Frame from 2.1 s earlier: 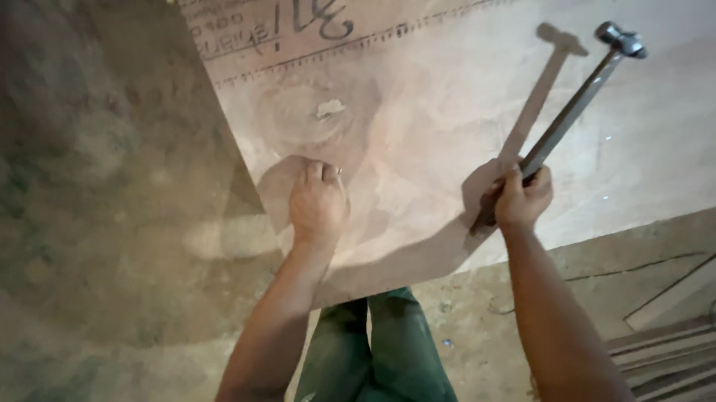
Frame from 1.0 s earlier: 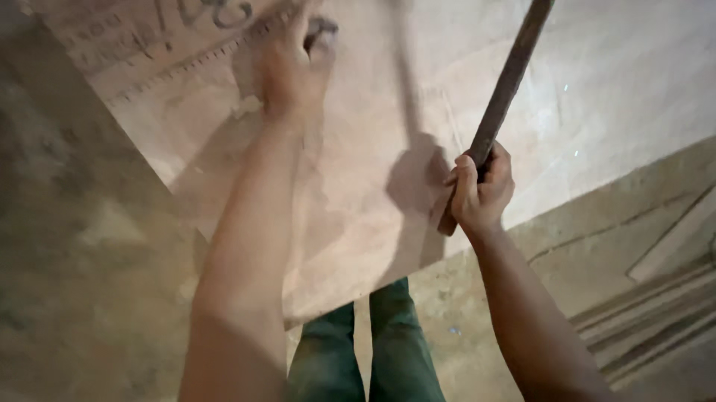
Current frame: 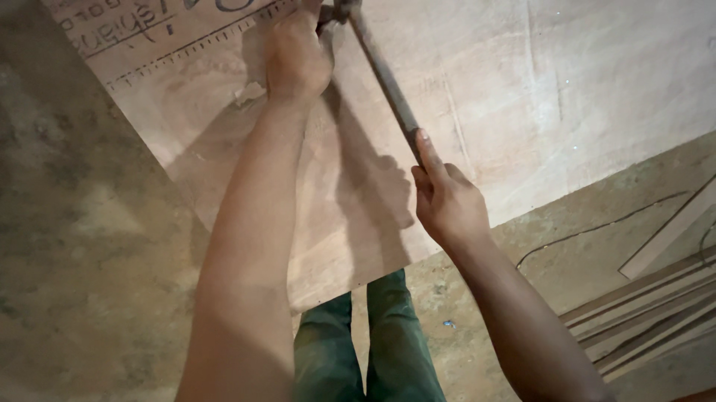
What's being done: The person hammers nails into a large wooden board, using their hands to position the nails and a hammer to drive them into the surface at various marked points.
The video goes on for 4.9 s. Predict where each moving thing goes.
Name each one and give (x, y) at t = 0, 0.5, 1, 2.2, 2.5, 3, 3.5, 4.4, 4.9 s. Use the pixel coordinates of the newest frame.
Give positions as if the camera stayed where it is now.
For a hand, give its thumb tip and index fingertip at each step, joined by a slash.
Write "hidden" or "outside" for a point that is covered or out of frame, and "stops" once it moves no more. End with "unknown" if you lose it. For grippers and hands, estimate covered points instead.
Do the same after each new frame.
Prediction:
long-handled metal hammer: (386, 80) (413, 85) (396, 98) (386, 101) (461, 154) (430, 166) (416, 147) stops
small metal nail: hidden hidden hidden (323, 183) (346, 109) (351, 104) (364, 100) stops
left hand: (331, 25)/(327, 6) (315, 27)/outside (311, 148)/(304, 135) (329, 173)/(327, 169) (339, 116)/(342, 81) (343, 102)/(346, 62) (346, 80)/(339, 71) (363, 102)/(363, 76) (358, 95)/(365, 79)
right hand: (417, 175)/(425, 131) (428, 182)/(441, 149) (422, 186)/(427, 150) (409, 183)/(418, 147) (439, 219)/(463, 192) (438, 226)/(456, 198) (432, 223)/(444, 189) (431, 219)/(438, 183) (433, 217)/(441, 183)

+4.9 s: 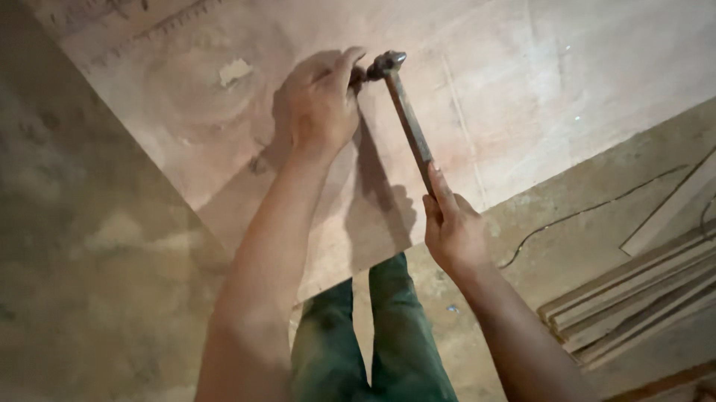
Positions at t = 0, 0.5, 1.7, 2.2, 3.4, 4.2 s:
long-handled metal hammer: (411, 125) (465, 156) (455, 133) (412, 102) (410, 151) (420, 150)
small metal nail: hidden hidden hidden (327, 160) (345, 116) (348, 119)
left hand: (352, 74)/(360, 57) (280, 166)/(267, 149) (315, 174)/(313, 164) (324, 169)/(322, 160) (338, 117)/(335, 74) (335, 112)/(320, 71)
right hand: (429, 203)/(438, 169) (451, 217)/(465, 194) (442, 196)/(448, 170) (431, 176)/(430, 141) (443, 219)/(445, 186) (449, 221)/(450, 190)

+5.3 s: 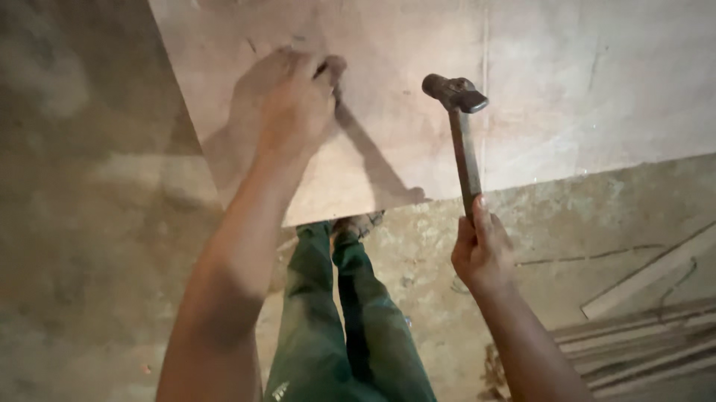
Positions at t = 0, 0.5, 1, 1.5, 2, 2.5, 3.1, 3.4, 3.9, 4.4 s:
long-handled metal hammer: (465, 154) (447, 147) (441, 149) (447, 153) (485, 203) (460, 192) (429, 194) (473, 237) (465, 243) (432, 212)
small metal nail: hidden (311, 59) (330, 94) (348, 129) (391, 153) (389, 148) (393, 149) (395, 154) (395, 154) hidden
left hand: (331, 81)/(333, 69) (324, 82)/(309, 53) (321, 75)/(312, 57) (342, 138)/(343, 129) (386, 155)/(396, 119) (374, 151)/(397, 113) (382, 151)/(401, 116) (370, 151)/(380, 123) (367, 156)/(372, 131) (366, 159)/(371, 133)
right hand: (459, 214)/(471, 187) (457, 215)/(468, 184) (454, 216)/(463, 188) (450, 214)/(457, 187) (468, 246)/(486, 228) (463, 250)/(479, 224) (444, 252)/(452, 223) (462, 266)/(481, 253) (452, 263)/(469, 249) (439, 257)/(446, 237)

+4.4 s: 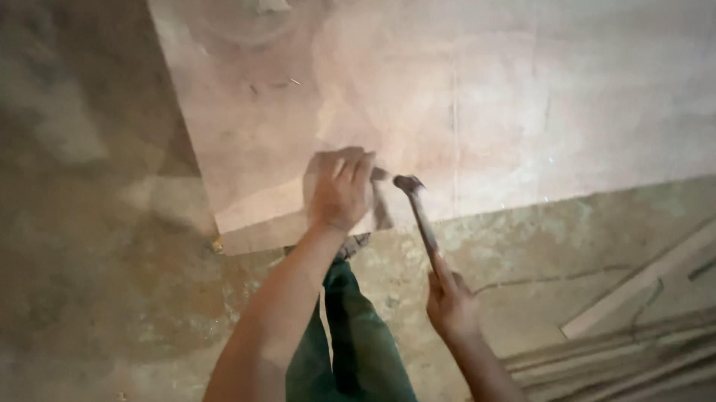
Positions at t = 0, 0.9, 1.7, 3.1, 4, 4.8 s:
long-handled metal hammer: (426, 231) (431, 207) (431, 194) (275, 7) (265, 10) outside
small metal nail: (253, 89) (253, 89) hidden outside outside hidden
left hand: (365, 178)/(371, 153) (367, 177)/(375, 159) (261, 140)/(266, 130) outside outside outside
right hand: (432, 275)/(439, 255) (409, 227)/(418, 221) (398, 219)/(403, 212) (294, 118)/(296, 70) (291, 117)/(293, 70) (286, 103)/(286, 61)

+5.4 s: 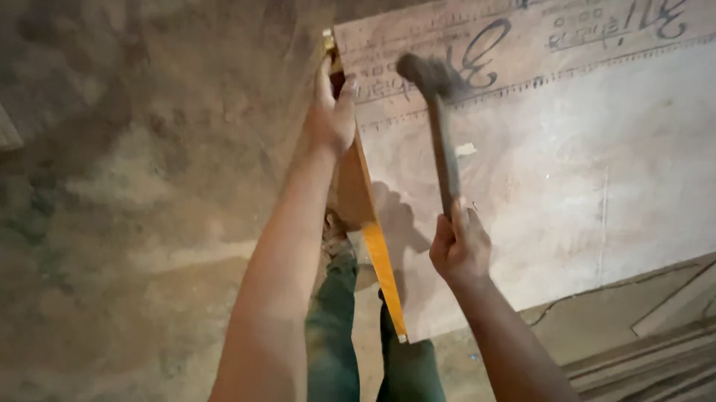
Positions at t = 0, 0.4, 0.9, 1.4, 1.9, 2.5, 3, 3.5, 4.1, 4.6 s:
long-handled metal hammer: (443, 145) (411, 131) (491, 182) (492, 179) (494, 182) (428, 169) (401, 169) (402, 167) (401, 178) (460, 191)
small metal nail: hidden hidden (414, 187) (374, 158) (347, 119) (350, 124) (354, 121) (351, 122) hidden hidden
left hand: (351, 83)/(327, 60) (343, 78)/(304, 61) (409, 198)/(411, 183) (376, 169)/(376, 157) (336, 130)/(345, 115) (344, 122)/(337, 80) (353, 122)/(348, 84) (337, 137)/(333, 131) (335, 143)/(330, 137) (330, 141)/(315, 115)
right hand: (440, 212)/(456, 187) (431, 206)/(435, 170) (479, 224)/(484, 213) (472, 227)/(488, 217) (470, 225)/(486, 220) (447, 242)/(454, 209) (432, 238)/(434, 202) (436, 242)/(440, 212) (434, 245)/(437, 217) (455, 252)/(476, 223)

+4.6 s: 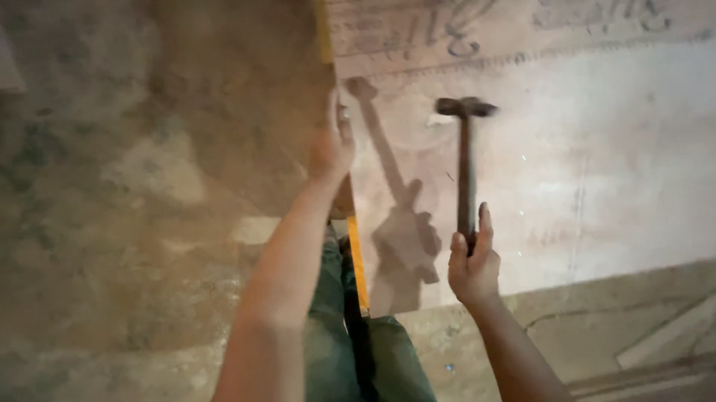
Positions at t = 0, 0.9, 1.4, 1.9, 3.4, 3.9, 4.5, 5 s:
long-handled metal hammer: (467, 179) (491, 225) (511, 206) (478, 192) (450, 205) (437, 182) (437, 213) (505, 202)
small metal nail: (450, 176) (409, 165) (390, 160) (401, 136) (399, 131) hidden hidden hidden
left hand: (343, 122)/(330, 94) (401, 192)/(408, 176) (382, 164)/(388, 158) (393, 137)/(407, 99) (385, 142)/(368, 107) (381, 136)/(365, 106) (343, 158)/(331, 135) (425, 165)/(428, 148)
right hand: (457, 236)/(479, 210) (472, 259)/(473, 252) (485, 240)/(485, 245) (458, 254)/(487, 237) (443, 254)/(457, 231) (439, 245)/(450, 219) (434, 260)/(450, 244) (516, 238)/(536, 234)

